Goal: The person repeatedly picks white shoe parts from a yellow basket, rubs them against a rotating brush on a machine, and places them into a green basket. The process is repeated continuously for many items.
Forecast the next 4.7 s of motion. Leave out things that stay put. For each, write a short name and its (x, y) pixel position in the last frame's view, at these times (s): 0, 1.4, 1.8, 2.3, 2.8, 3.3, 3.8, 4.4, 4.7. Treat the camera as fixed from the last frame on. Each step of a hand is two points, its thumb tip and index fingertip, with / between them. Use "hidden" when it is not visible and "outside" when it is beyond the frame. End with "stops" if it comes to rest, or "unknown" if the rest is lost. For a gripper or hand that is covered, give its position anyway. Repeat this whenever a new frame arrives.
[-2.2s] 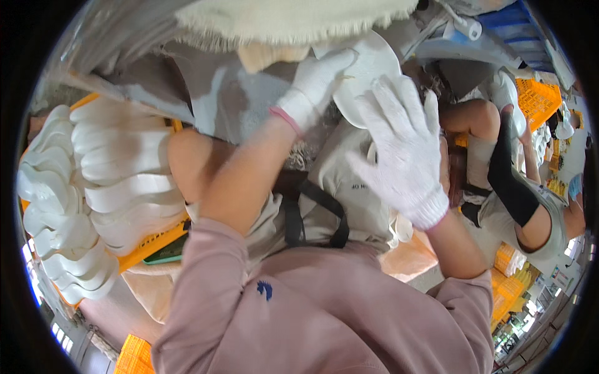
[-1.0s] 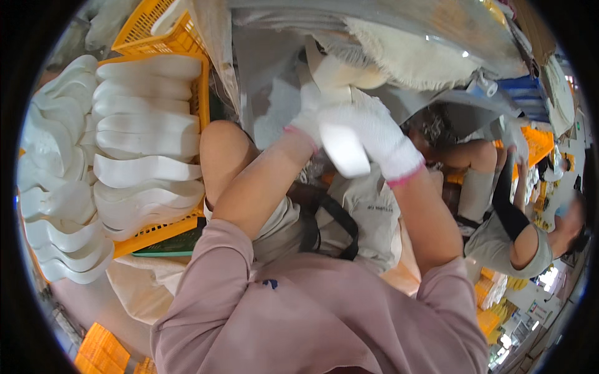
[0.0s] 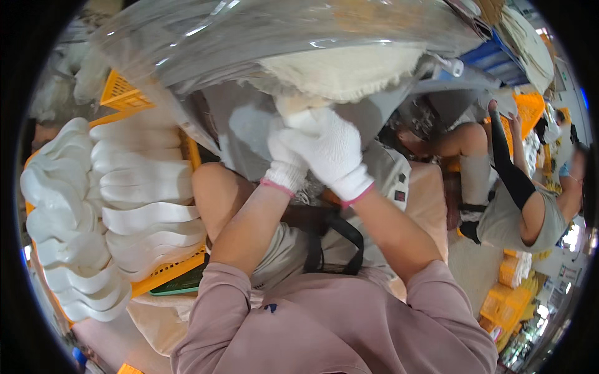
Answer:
white shoe sole: (301, 122) (330, 162) (348, 163) (328, 169) (418, 200) hidden hidden hidden hidden
white shoe sole: (150, 216) (150, 216) (150, 216) (150, 216) (150, 216) (148, 233) (246, 207) (400, 152) (322, 116)
left hand: (298, 112)/(305, 104) (288, 98)/(301, 92) (301, 122)/(331, 122) (312, 152)/(318, 147) (191, 213)/(168, 203) (135, 222)/(131, 209) (157, 188)/(146, 173) (366, 114)/(365, 111) (289, 114)/(279, 110)
right hand: (288, 141)/(304, 118) (345, 166)/(334, 153) (377, 213)/(375, 200) (346, 186)/(344, 151) (424, 223)/(424, 207) (193, 253)/(178, 231) (288, 212)/(277, 173) (419, 189)/(429, 165) (360, 91)/(364, 86)

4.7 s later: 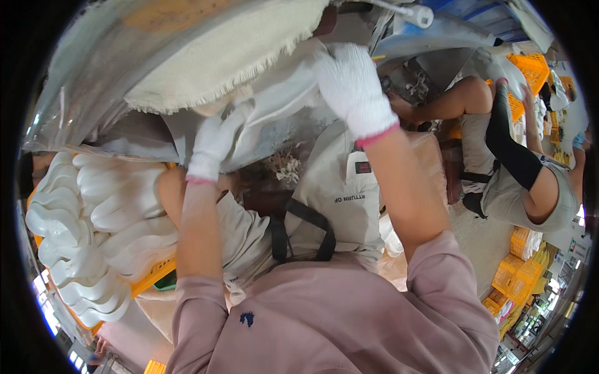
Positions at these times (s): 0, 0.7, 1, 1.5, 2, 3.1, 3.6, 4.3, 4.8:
white shoe sole: (279, 98) (271, 105) (332, 86) (269, 115) (282, 145) (259, 101) (277, 120) (317, 154) (276, 132)
left hand: (245, 102)/(240, 99) (268, 106)/(267, 106) (312, 76)/(318, 71) (237, 84)/(260, 83) (235, 83)/(269, 78) (225, 94)/(244, 79) (236, 81)/(244, 73) (246, 94)/(272, 84) (216, 98)/(235, 88)
right hand: (309, 64)/(317, 58) (305, 55)/(320, 52) (332, 133)/(324, 107) (260, 139)/(258, 120) (252, 163)/(256, 127) (227, 126)/(253, 110) (270, 178)/(267, 156) (337, 191)/(333, 171) (273, 151)/(264, 131)

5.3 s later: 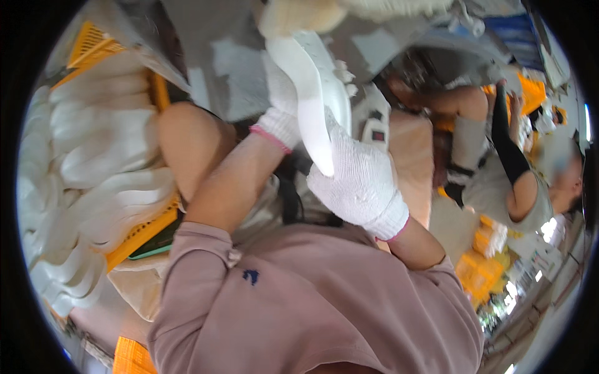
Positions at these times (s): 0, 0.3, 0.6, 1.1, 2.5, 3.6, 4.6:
white shoe sole: (312, 101) (317, 103) (303, 97) (325, 105) hidden hidden hidden
white shoe sole: (122, 196) (122, 196) (122, 196) hidden (134, 180) (354, 148) (315, 49)
left hand: (278, 45)/(334, 46) (281, 48)/(330, 47) (242, 25)/(258, 25) (271, 52)/(306, 48) (104, 194)/(92, 182) (312, 117)/(321, 113) (310, 63)/(315, 55)
right hand: (322, 159)/(324, 108) (320, 164)/(328, 116) (315, 115)/(308, 88) (338, 166)/(342, 128) (150, 194)/(123, 181) (386, 201)/(382, 199) (338, 56)/(345, 38)

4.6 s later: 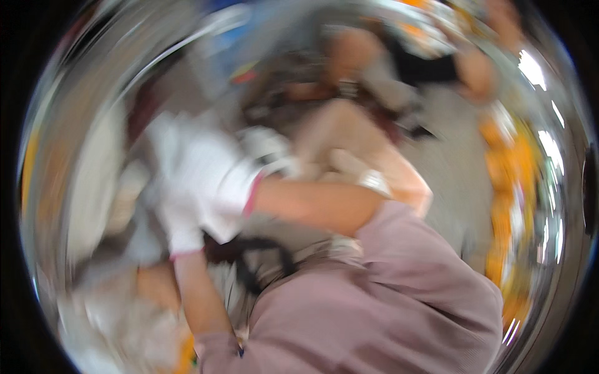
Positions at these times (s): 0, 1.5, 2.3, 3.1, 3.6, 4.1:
white shoe sole: (183, 159) (174, 202) (195, 213) (159, 199) (168, 195) (202, 213)
left hand: (182, 180)/(185, 166) (159, 173)/(169, 161) (146, 188)/(177, 159) (151, 190)/(154, 175) (145, 176)/(158, 158) (160, 202)/(179, 164)
right hand: (177, 176)/(176, 149) (182, 225)/(172, 213) (206, 257)/(187, 213) (155, 222)/(157, 192) (197, 231)/(199, 222) (261, 251)/(242, 224)

